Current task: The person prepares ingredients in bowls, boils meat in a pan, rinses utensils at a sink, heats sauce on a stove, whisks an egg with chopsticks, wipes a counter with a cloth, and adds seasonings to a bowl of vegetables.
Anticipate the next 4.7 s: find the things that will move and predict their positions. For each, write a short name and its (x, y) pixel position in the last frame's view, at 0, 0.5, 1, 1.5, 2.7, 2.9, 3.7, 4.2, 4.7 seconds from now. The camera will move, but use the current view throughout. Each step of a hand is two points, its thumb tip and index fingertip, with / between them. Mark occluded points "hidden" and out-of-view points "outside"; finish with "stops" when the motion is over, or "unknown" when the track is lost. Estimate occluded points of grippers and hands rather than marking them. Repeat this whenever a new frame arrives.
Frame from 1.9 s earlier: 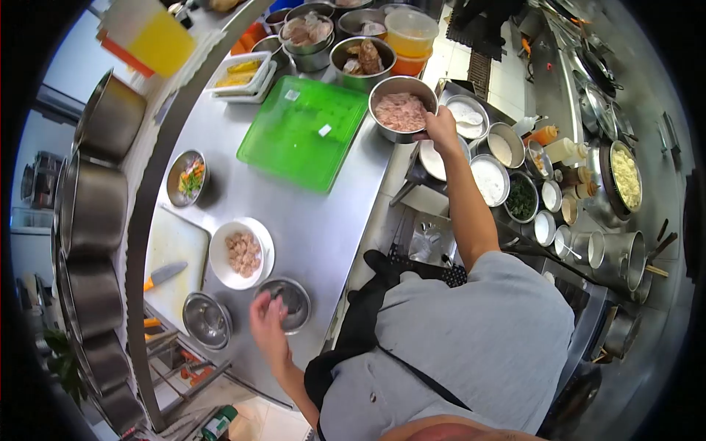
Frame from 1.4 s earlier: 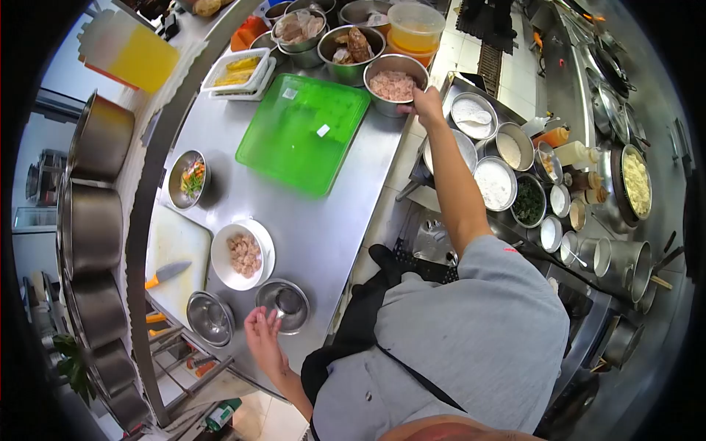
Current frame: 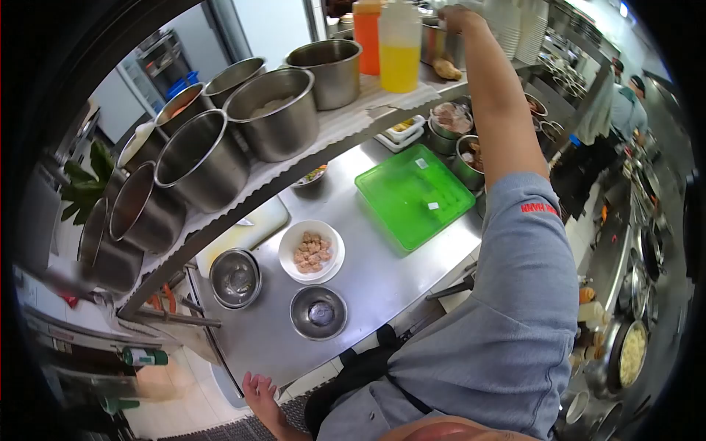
white egg: hidden hidden (443, 122) (300, 302) (307, 308) (307, 308) (298, 312) (223, 404) hidden
left hand: (261, 379)/(249, 373) (252, 363)/(243, 358) (264, 329)/(255, 319) (301, 310)/(294, 292) (306, 310)/(304, 303) (306, 310)/(305, 302) (298, 321)/(292, 308) (225, 407)/(221, 404) (226, 389)/(220, 397)
right hand: (450, 20)/(450, 14) (461, 15)/(473, 5) (456, 116)/(435, 115) (298, 285)/(296, 292) (300, 300)/(306, 301) (300, 300)/(305, 299) (296, 305)/(297, 294) (305, 314)/(311, 302) (361, 330)/(365, 317)

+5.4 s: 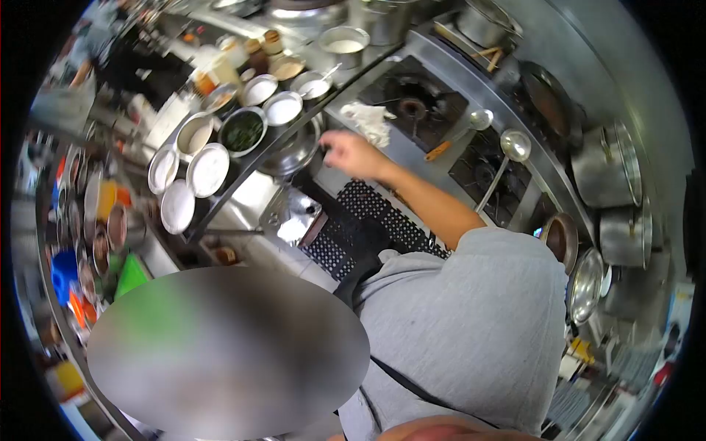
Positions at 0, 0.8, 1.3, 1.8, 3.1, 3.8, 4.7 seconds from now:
small steel mixing bowl: (248, 387) (246, 387) (245, 388) (240, 387) (245, 308) (250, 299) (255, 295)
long wooden chopstick utensil: (495, 57) (495, 57) (507, 51) (480, 71) (309, 262) (321, 267) (320, 265)
left hand: (276, 384)/(262, 397) (270, 363)/(261, 367) (266, 365)/(263, 365) (256, 394)/(258, 396) (252, 322)/(253, 327) (253, 312)/(254, 316) (255, 307)/(255, 311)
right hand: (330, 160)/(323, 144) (493, 62)/(480, 60) (495, 52)/(497, 57) (485, 49)/(482, 41) (293, 285)/(283, 285) (304, 286)/(293, 285) (307, 283)/(297, 280)

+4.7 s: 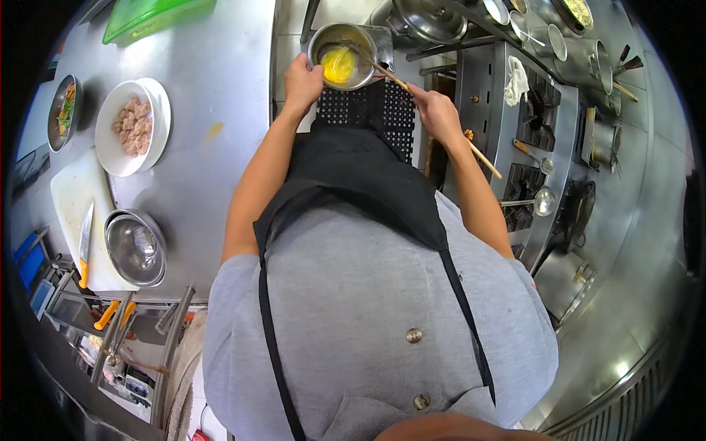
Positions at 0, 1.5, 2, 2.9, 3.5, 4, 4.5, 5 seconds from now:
small steel mixing bowl: (342, 57) (341, 60) (393, 55) (539, 77) (491, 51) (410, 57) (230, 241) (206, 277)
long wooden chopstick utensil: (428, 106) (427, 116) (478, 125) (589, 167) (601, 166) (599, 148) (601, 148) (605, 149)
left hand: (319, 67)/(310, 71) (320, 64)/(313, 65) (379, 49)/(370, 48) (543, 76)/(542, 74) (512, 64)/(507, 55) (421, 87)/(414, 81) (250, 271)/(249, 272) (200, 346)/(195, 358)
right hand: (411, 104)/(402, 92) (415, 107)/(404, 97) (444, 115)/(439, 103) (566, 161)/(569, 151) (596, 159)/(596, 160) (596, 160)/(597, 163) (435, 22)/(429, 3) (308, 48)/(287, 37)

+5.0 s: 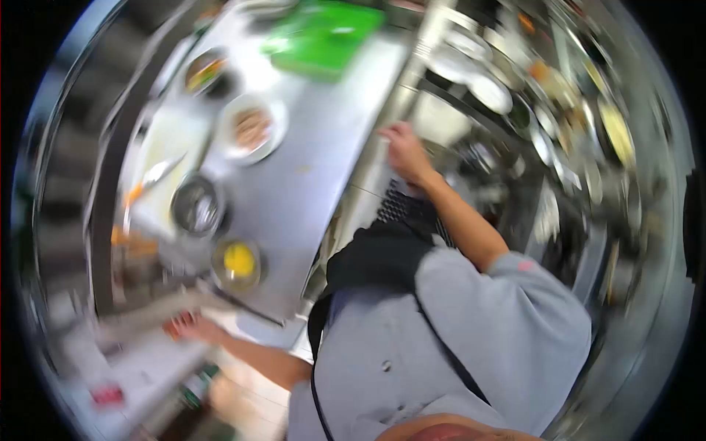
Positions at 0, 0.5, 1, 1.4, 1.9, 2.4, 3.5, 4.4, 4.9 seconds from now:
white wiping cloth: (547, 215) (547, 215) (473, 174) (303, 152) (300, 220) (283, 207) (301, 186) (304, 247) (320, 231)
left hand: (191, 310)/(178, 315) (207, 274)/(199, 275) (308, 372)/(305, 378) (392, 331)/(390, 335) (350, 337)/(349, 338) (352, 334)/(353, 337) (337, 325)/(339, 326) (345, 316)/(347, 320) (313, 325)/(317, 326)
right hand: (390, 145)/(380, 132) (519, 200)/(523, 191) (484, 181)/(479, 170) (308, 166)/(295, 155) (292, 201)/(282, 197) (280, 222)/(276, 190) (295, 203)/(291, 173) (309, 256)/(295, 233) (328, 247)/(312, 217)

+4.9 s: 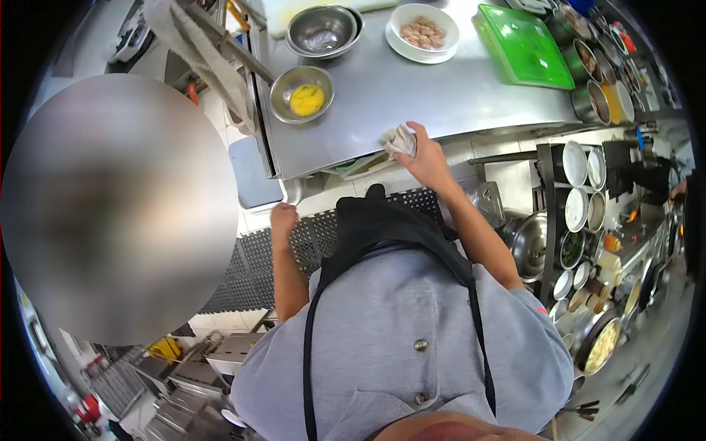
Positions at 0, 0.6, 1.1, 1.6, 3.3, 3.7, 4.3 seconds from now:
white wiping cloth: (399, 141) (269, 142) (282, 131) (282, 131) (282, 131) (282, 131) hidden
long beige towel: (204, 61) (211, 72) (190, 73) (218, 137) (218, 137) (218, 137) hidden
left hand: (293, 205)/(294, 209) (224, 86)/(200, 85) (224, 150)/(223, 149) (186, 174)/(171, 177) (358, 280)/(364, 277) (410, 275)/(412, 264) outside
right hand: (395, 156)/(408, 126) (280, 153)/(262, 133) (204, 143)/(215, 118) (432, 65)/(438, 57) (322, 321)/(321, 317) (333, 312)/(337, 308) (430, 297)/(431, 296)

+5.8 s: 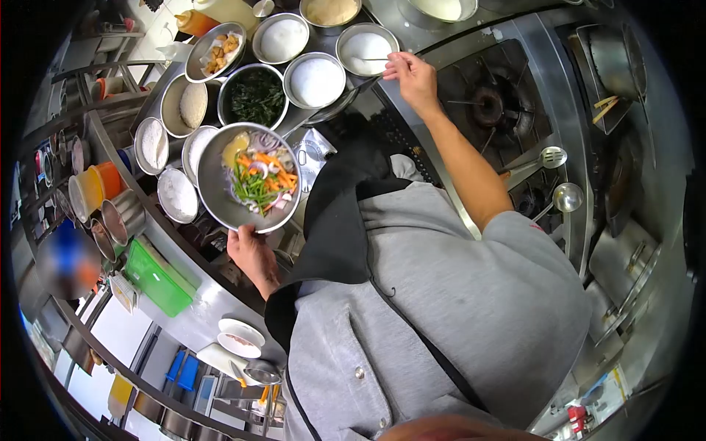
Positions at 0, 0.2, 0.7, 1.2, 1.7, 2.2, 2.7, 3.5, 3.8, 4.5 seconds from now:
steel bowl of sliced vegetables: (249, 178) (266, 155) (307, 107) (292, 117) (284, 107) (289, 86) (276, 108) (276, 107) (281, 99) (257, 142)
small metal seasoning spoon: (375, 60) (380, 57) (350, 61) (341, 11) (350, 3) (336, 2) (340, 9) outside outside (380, 10)
left hand: (246, 224)/(244, 220) (252, 202)/(254, 198) (280, 153)/(284, 145) (272, 163)/(276, 155) (266, 152)/(270, 145) (269, 130)/(274, 124) (263, 155)/(266, 146) (264, 152)/(267, 146) (266, 143)/(270, 138) (258, 187)/(260, 187)
right hand: (394, 57)/(388, 57) (419, 50)/(410, 54) (411, 14)/(399, 16) (351, 10)/(347, 13) outside outside outside outside outside (385, 6)/outside

